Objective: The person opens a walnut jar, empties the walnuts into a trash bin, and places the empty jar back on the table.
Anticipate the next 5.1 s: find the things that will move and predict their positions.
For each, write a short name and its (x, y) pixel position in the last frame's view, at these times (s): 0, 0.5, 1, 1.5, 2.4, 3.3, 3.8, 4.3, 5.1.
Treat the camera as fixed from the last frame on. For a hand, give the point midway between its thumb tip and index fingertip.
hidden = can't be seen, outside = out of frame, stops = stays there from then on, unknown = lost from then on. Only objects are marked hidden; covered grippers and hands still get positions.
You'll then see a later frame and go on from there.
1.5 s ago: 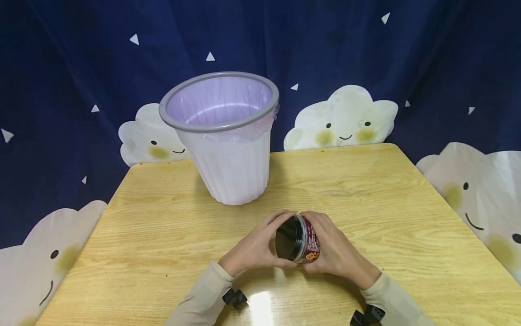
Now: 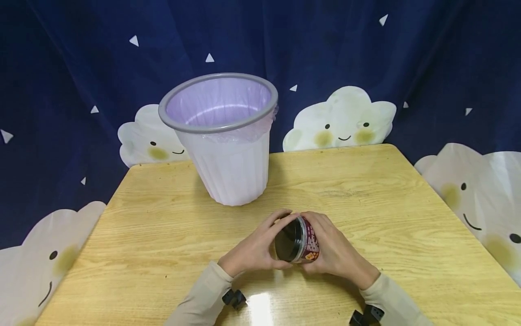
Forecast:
round black jar lid: (288, 239) (288, 237) (287, 238) (288, 239) (288, 238) (287, 239) (286, 237) (284, 236) (272, 230)
left hand: (297, 239) (295, 235) (297, 236) (297, 239) (299, 238) (299, 239) (297, 236) (296, 235) (283, 229)

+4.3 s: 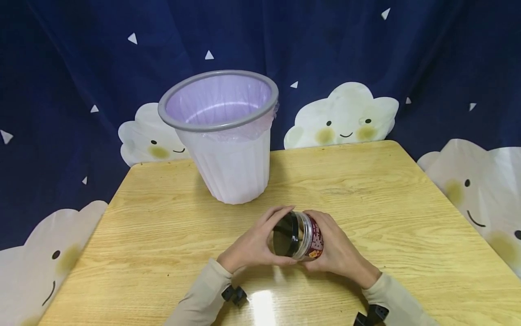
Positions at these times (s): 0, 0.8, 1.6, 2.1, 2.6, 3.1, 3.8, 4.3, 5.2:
clear plastic jar with red label: (308, 237) (307, 228) (308, 225) stops
round black jar lid: (285, 235) (273, 229) (262, 235) (266, 240) (269, 242) (269, 244) stops
left hand: (297, 234) (284, 228) (274, 237) (276, 244) (279, 245) stops
right hand: (304, 238) (308, 230) (311, 226) stops

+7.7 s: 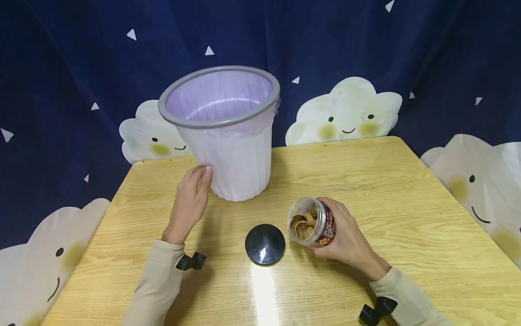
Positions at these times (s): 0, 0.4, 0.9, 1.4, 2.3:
clear plastic jar with red label: (311, 223) (312, 223) (313, 223) (316, 222) (322, 213)
white trash bin with purple liner: (226, 135) (226, 135) (226, 135) (227, 134) (242, 135)
left hand: (213, 169) (169, 140) (156, 105) (172, 105) (190, 110)
right hand: (316, 224) (316, 223) (317, 224) (320, 224) (326, 214)

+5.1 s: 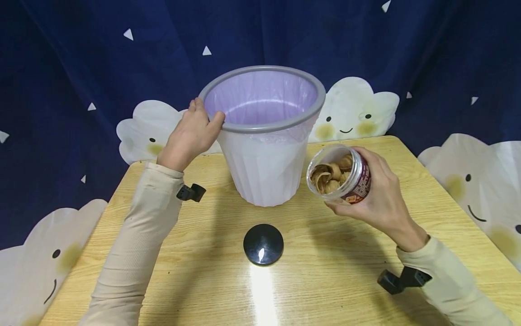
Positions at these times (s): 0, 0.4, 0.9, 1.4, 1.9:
clear plastic jar with red label: (339, 175) (340, 172) (343, 167) (344, 159) (349, 146)
right hand: (342, 176) (344, 174) (346, 168) (348, 161) (353, 150)

